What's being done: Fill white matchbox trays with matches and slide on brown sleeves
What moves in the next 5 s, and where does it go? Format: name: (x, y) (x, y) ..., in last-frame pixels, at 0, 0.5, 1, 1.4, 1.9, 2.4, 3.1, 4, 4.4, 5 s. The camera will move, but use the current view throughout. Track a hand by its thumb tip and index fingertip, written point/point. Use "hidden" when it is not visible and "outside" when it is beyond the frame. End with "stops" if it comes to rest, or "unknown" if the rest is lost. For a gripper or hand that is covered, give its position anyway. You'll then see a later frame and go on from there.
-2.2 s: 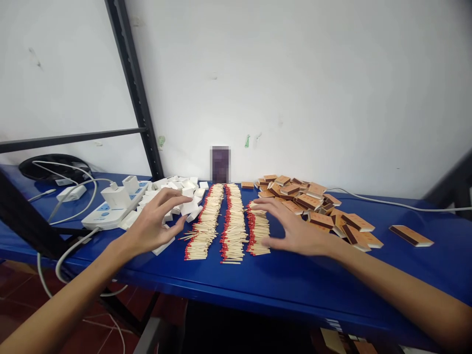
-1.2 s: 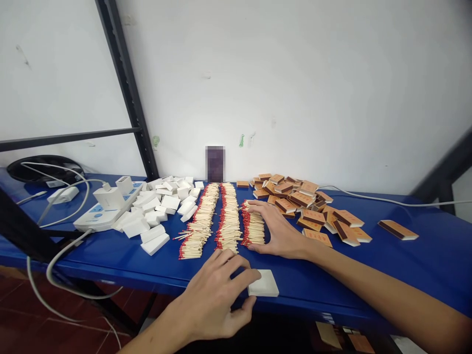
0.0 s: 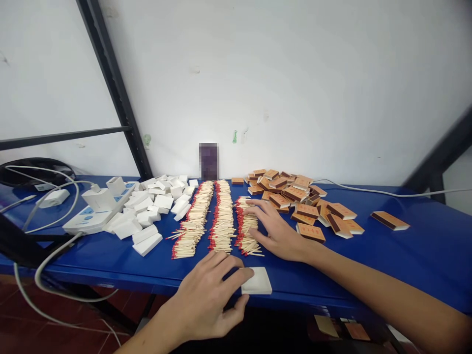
white matchbox tray: (256, 280) (256, 281) (249, 268) (249, 281) (251, 278) (250, 274) (254, 283) (254, 283) (244, 263) (249, 269)
red-tipped match: hidden hidden (255, 254) (251, 271) (254, 288) (254, 283) hidden hidden hidden hidden
red-tipped match: hidden hidden hidden hidden (253, 252) (252, 254) (249, 285) (250, 286) hidden hidden
red-tipped match: hidden hidden hidden hidden hidden hidden (250, 256) (253, 258) (252, 253) (250, 274)
left hand: (243, 294)/(255, 279) (243, 291)/(254, 278) (237, 280)/(244, 264) (236, 294)/(249, 275) (240, 290)/(250, 273) (240, 285)/(245, 269) (241, 297)/(251, 279) (242, 296)/(250, 277) (233, 274)/(244, 260) (241, 281)/(249, 262)
right hand: (253, 228)/(243, 216) (252, 235)/(245, 234) (257, 252)/(255, 255) (260, 252)/(259, 256) (259, 254)/(258, 257) (257, 256)/(261, 260) (261, 259)/(259, 262) (268, 262)/(266, 263) (265, 257)/(265, 257) (263, 278)/(260, 274)

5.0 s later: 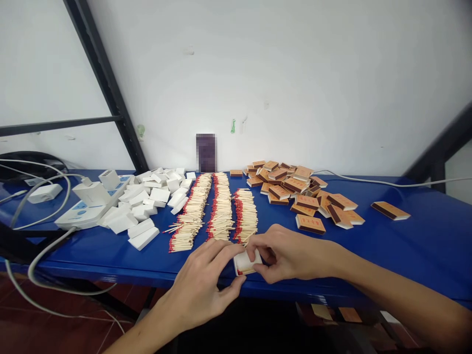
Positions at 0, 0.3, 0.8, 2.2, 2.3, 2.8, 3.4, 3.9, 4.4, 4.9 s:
white matchbox tray: (247, 262) (251, 270) (252, 274) (250, 266) (248, 264) (249, 266) (249, 270) (252, 270) (249, 265) (252, 271)
red-tipped match: hidden hidden (249, 243) (254, 254) (246, 257) (246, 268) hidden hidden hidden hidden
left hand: (239, 273)/(248, 255) (240, 281)/(247, 270) (243, 284)/(248, 272) (239, 279)/(236, 265) (238, 276)/(234, 262) (240, 276)/(242, 266) (241, 281)/(241, 267) (241, 282)/(253, 263) (238, 277)/(246, 251) (240, 285)/(249, 259)
right hand: (261, 270)/(259, 267) (264, 245)/(267, 248) (254, 244)/(254, 250) (253, 256)/(258, 257) (252, 264)/(256, 265) (254, 247)/(253, 252) (253, 244)/(253, 248) (257, 247)/(257, 248) (251, 247)/(253, 252) (252, 240)/(251, 245)

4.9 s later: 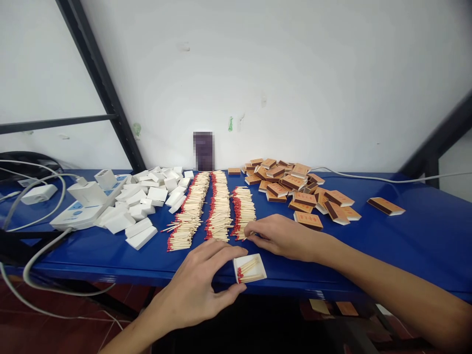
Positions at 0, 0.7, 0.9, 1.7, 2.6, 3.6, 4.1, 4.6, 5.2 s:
white matchbox tray: (250, 268) (244, 257) (247, 256) (241, 256) (244, 267) (244, 274) (245, 278) (245, 261) (243, 256)
red-tipped match: hidden hidden (246, 233) (251, 242) (251, 249) (249, 249) (250, 245) (251, 258) hidden
left hand: (239, 282)/(247, 257) (233, 269)/(244, 253) (237, 270)/(244, 255) (233, 270)/(248, 252) (232, 281)/(249, 270) (232, 289)/(250, 276) (232, 293)/(251, 280) (237, 271)/(240, 260) (236, 262)/(239, 249)
right hand: (250, 238)/(249, 243) (253, 246)/(251, 244) (254, 235)/(255, 236) (255, 247)/(259, 247) (259, 254)/(259, 254) (258, 255)/(258, 253) (257, 251)/(259, 251) (260, 261)/(261, 261) (248, 261)/(247, 260)

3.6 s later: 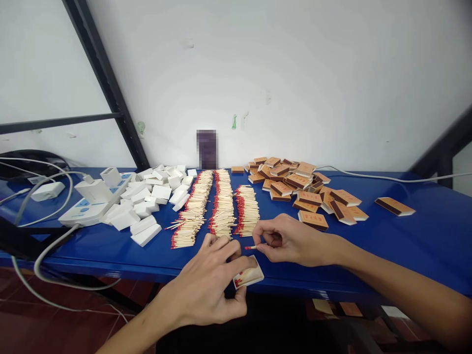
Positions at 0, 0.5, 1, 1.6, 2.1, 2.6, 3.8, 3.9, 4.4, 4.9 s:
white matchbox tray: (248, 272) (249, 276) (249, 259) (247, 254) (251, 261) (251, 263) (247, 257) (247, 256) (252, 263) (248, 260)
red-tipped match: (253, 247) (254, 243) (255, 256) hidden hidden hidden hidden hidden hidden hidden
left hand: (236, 287)/(254, 274) (235, 291)/(254, 278) (241, 269)/(244, 258) (240, 260)/(243, 247) (241, 271)/(247, 256) (238, 272)/(247, 264) (240, 268)/(244, 247) (240, 268)/(247, 252) (242, 274)/(248, 266) (240, 271)/(245, 258)
right hand: (262, 253)/(262, 252) (261, 250)/(263, 249) (264, 259)/(265, 259) (252, 259)/(251, 258) (259, 237)/(257, 239) (254, 237)/(256, 239) (254, 258)/(256, 259) (254, 255)/(254, 254) (257, 238)/(259, 243) (258, 244)/(264, 247)

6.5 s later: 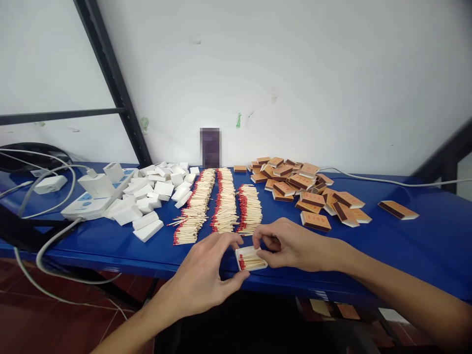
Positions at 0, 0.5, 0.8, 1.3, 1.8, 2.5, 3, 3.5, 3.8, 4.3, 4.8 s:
red-tipped match: hidden (249, 237) (246, 235) (247, 236) (252, 243) (249, 253) hidden hidden hidden hidden hidden
red-tipped match: hidden hidden hidden hidden hidden hidden hidden (246, 232) (246, 233) (250, 238) (250, 252)
left hand: (242, 270)/(243, 248) (243, 272)/(244, 256) (242, 274)/(244, 257) (238, 266)/(244, 251) (241, 266)/(243, 246) (243, 269)/(245, 245) (245, 270)/(248, 257) (245, 272)/(248, 265) (245, 272)/(249, 265) (237, 263)/(245, 251) (241, 265)/(245, 243)
right hand: (259, 253)/(263, 254) (259, 238)/(261, 241) (254, 237)/(253, 240) (257, 238)/(259, 242) (263, 248)/(266, 250) (251, 259)/(249, 260) (256, 251)/(257, 257) (258, 234)/(252, 240) (255, 236)/(254, 241) (261, 239)/(261, 242) (262, 253)/(263, 254)

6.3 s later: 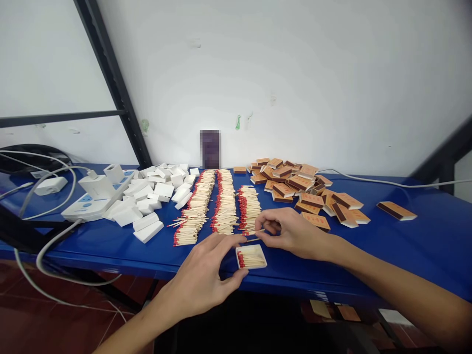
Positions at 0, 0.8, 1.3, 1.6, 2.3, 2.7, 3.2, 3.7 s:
red-tipped match: (253, 232) (250, 250) hidden hidden hidden hidden hidden hidden
red-tipped match: hidden hidden hidden hidden hidden (247, 234) (248, 236) (247, 252)
left hand: (242, 269)/(247, 243) (242, 268)/(246, 241) (240, 272)/(247, 251) (240, 270)/(245, 243) (241, 272)/(248, 252) (238, 271)/(241, 267) (241, 273)/(241, 262) (242, 270)/(243, 254)
right hand: (259, 234)/(260, 236) (257, 256)/(258, 259) (263, 240)/(264, 243) (261, 245)/(265, 248) (257, 238)/(259, 244) (256, 235)/(254, 238) (257, 236)/(259, 240) (259, 256)/(262, 257)

